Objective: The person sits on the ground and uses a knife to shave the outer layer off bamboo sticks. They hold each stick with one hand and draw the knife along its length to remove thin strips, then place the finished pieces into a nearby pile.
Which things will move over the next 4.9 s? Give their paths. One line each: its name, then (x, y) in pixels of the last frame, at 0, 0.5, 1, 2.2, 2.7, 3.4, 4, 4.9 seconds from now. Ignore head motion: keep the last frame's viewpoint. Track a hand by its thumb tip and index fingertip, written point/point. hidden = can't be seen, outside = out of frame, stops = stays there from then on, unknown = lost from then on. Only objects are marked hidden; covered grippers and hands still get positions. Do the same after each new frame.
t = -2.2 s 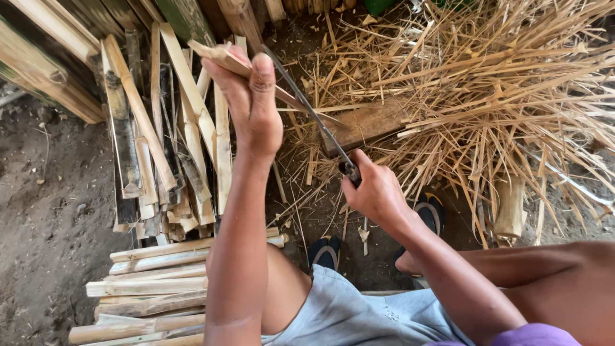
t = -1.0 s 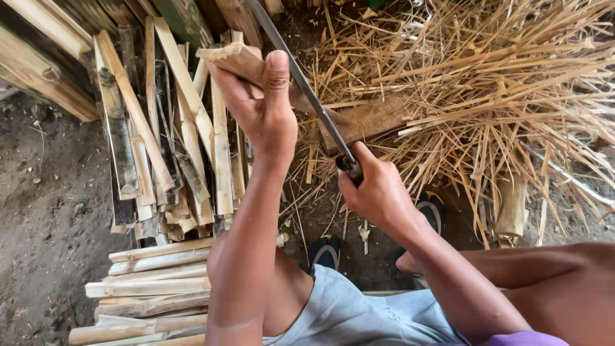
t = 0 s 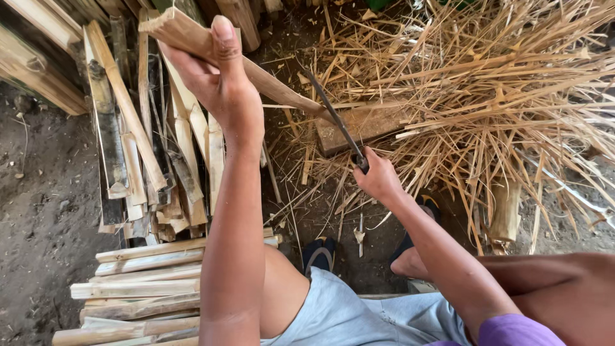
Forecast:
long knife with blue-ended handle: (338, 123) (354, 140) (335, 130) (139, 195) (169, 160) (324, 140) (358, 154) (290, 154)
pale bamboo slat with dark mottling: (126, 106) (126, 106) (126, 106) hidden outside (167, 344) (277, 257) (284, 206)
left hand: (222, 41)/(165, 28) (251, 22)/(207, 29) (258, 56)/(238, 60) (137, 216)/(120, 212) (111, 182)/(102, 181) (96, 53)/(173, 72) (190, 85)/(231, 94) (200, 128)/(221, 135)
right hand: (362, 172)/(369, 161) (368, 176)/(374, 169) (333, 169)/(336, 165) (168, 229)/(176, 223) (191, 196)/(200, 190) (340, 192)/(352, 184) (365, 199)/(371, 190) (326, 224)/(336, 207)

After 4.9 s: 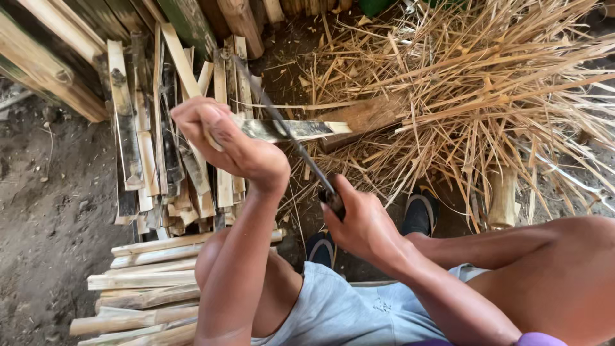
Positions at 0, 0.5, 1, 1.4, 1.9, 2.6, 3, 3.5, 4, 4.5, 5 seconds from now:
long knife with blue-ended handle: (293, 141) (299, 151) (344, 142) (365, 142) (302, 143) (324, 140) (333, 143) (349, 142) (334, 136) (328, 143) (338, 135)
pale bamboo slat with dark mottling: (277, 130) (266, 128) (258, 121) (254, 112) (289, 144) (273, 136) (259, 136) (248, 120) (288, 130) (285, 132) (261, 128)
left hand: (214, 109)/(231, 117) (189, 109)/(206, 115) (171, 102)/(192, 106) (153, 97)/(182, 103) (240, 142)/(250, 146) (209, 120)/(224, 128) (195, 121)/(212, 125) (147, 87)/(177, 89) (217, 122)/(250, 136) (208, 128)/(239, 139) (163, 117)/(196, 127)
right hand: (328, 205)/(337, 190) (338, 191)/(342, 181) (356, 176)/(367, 155) (367, 174)/(377, 162) (334, 200)/(342, 182) (341, 180)/(346, 169) (347, 180)/(350, 169) (359, 170)/(366, 165) (357, 193)/(365, 190) (355, 190)/(361, 178) (359, 176)/(362, 166)

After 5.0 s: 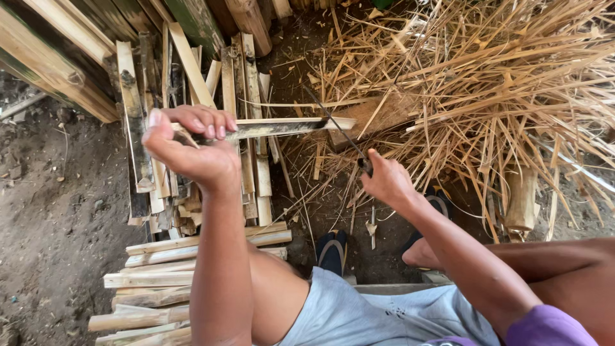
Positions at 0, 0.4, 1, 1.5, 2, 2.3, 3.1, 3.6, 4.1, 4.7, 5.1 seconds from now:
long knife with blue-ended handle: (343, 133) (370, 137) (353, 140) (362, 142) (370, 153) (309, 139) (340, 144) (366, 143) (326, 129) (328, 131) (359, 141)
pale bamboo slat with dark mottling: (261, 128) (254, 131) (256, 133) (254, 130) (260, 119) (278, 117) (254, 106) (254, 99) (278, 107) (255, 98) (250, 93)
left hand: (158, 120)/(192, 129) (141, 125)/(175, 134) (155, 128)/(190, 136) (151, 115)/(192, 122) (211, 94)/(208, 86) (263, 100)/(231, 90) (215, 76)/(184, 69) (218, 66)/(193, 54) (264, 79)/(249, 78) (218, 61)/(212, 66) (211, 55)/(210, 60)
right hand: (364, 175)/(368, 164) (386, 170)/(388, 161) (366, 173)/(368, 162) (375, 174)/(381, 157) (382, 187)/(385, 183) (345, 197)/(355, 191) (360, 176)/(365, 170) (378, 176)/(384, 168) (347, 186)/(356, 173) (354, 175)/(363, 159) (371, 174)/(377, 170)

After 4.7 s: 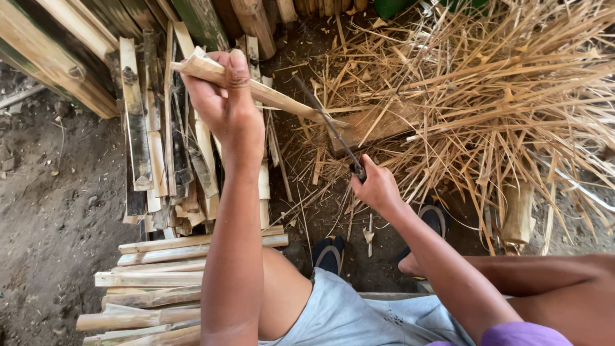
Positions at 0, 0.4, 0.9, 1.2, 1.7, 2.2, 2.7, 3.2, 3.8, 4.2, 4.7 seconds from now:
long knife with blue-ended handle: (334, 132) (364, 144) (415, 157) (389, 156) (347, 149) (321, 143) (338, 155) (357, 142) (355, 145) (367, 154) (372, 149)
pale bamboo slat with dark mottling: (269, 96) (264, 91) (333, 203) (302, 71) (280, 99) (268, 99) (261, 102) (259, 100) (269, 98) (265, 104) (279, 94)
left hand: (235, 57)/(229, 62) (229, 50)/(226, 55) (351, 145)/(353, 148) (318, 72)/(327, 67) (244, 55)/(260, 78) (228, 66)/(248, 90) (213, 66)/(231, 93) (218, 56)/(234, 82) (231, 70)/(242, 91) (222, 69)/(239, 91) (239, 79)/(264, 76)
right hand: (359, 177)/(368, 161) (375, 176)/(380, 173) (405, 179)/(413, 175) (391, 192)/(402, 187) (363, 196)/(366, 193) (346, 189)/(354, 177) (354, 178)/(357, 172) (358, 175)/(364, 165) (356, 173)/(365, 158) (363, 182)/(375, 166) (377, 182)/(384, 180)

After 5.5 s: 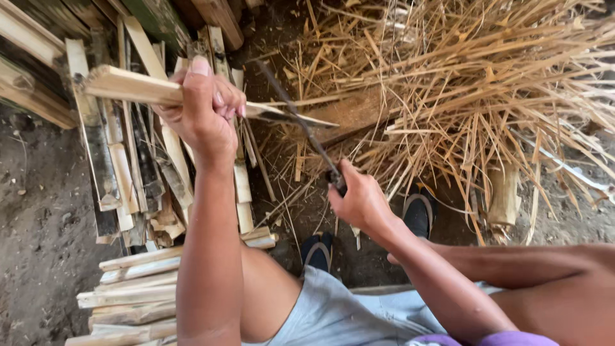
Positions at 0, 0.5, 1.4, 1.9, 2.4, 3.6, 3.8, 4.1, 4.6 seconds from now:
long knife with blue-ended handle: (307, 133) (320, 147) (311, 119) (310, 111) (299, 99) (315, 130) (231, 175) (148, 326) outside
pale bamboo slat with dark mottling: (226, 104) (217, 113) (243, 76) (228, 66) (248, 60) (218, 85) (143, 183) outside outside
left hand: (204, 69)/(213, 99) (163, 64)/(183, 94) (239, 49)/(221, 48) (216, 33)/(198, 36) (234, 43)/(179, 24) (225, 69)/(231, 77) (86, 147)/(88, 153) outside/(143, 345) outside
right hand: (341, 189)/(346, 173) (348, 180)/(353, 167) (342, 184)/(350, 170) (350, 172)/(358, 148) (334, 175)/(337, 162) (326, 171)/(332, 163) (254, 216)/(260, 207) (200, 338)/(202, 326) outside/(211, 337)

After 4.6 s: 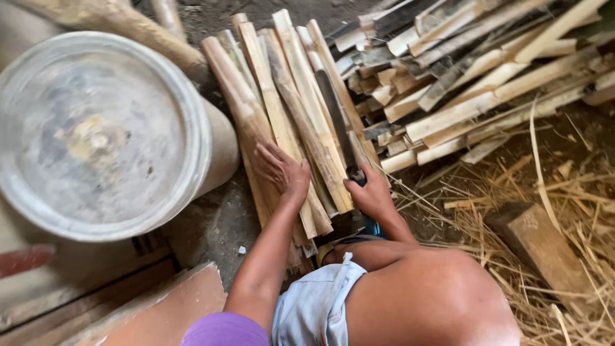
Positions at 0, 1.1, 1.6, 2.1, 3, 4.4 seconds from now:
long knife with blue-ended handle: (341, 135) (608, 116) outside (587, 305) (564, 298) outside
pale bamboo slat with dark mottling: (283, 133) (298, 114) stops
left hand: (307, 157)/(267, 140) outside outside outside outside outside
right hand: (346, 179)/(353, 167) (537, 165)/(545, 173) (566, 286)/(574, 293) (554, 315)/(570, 322) (516, 317)/(525, 321) outside

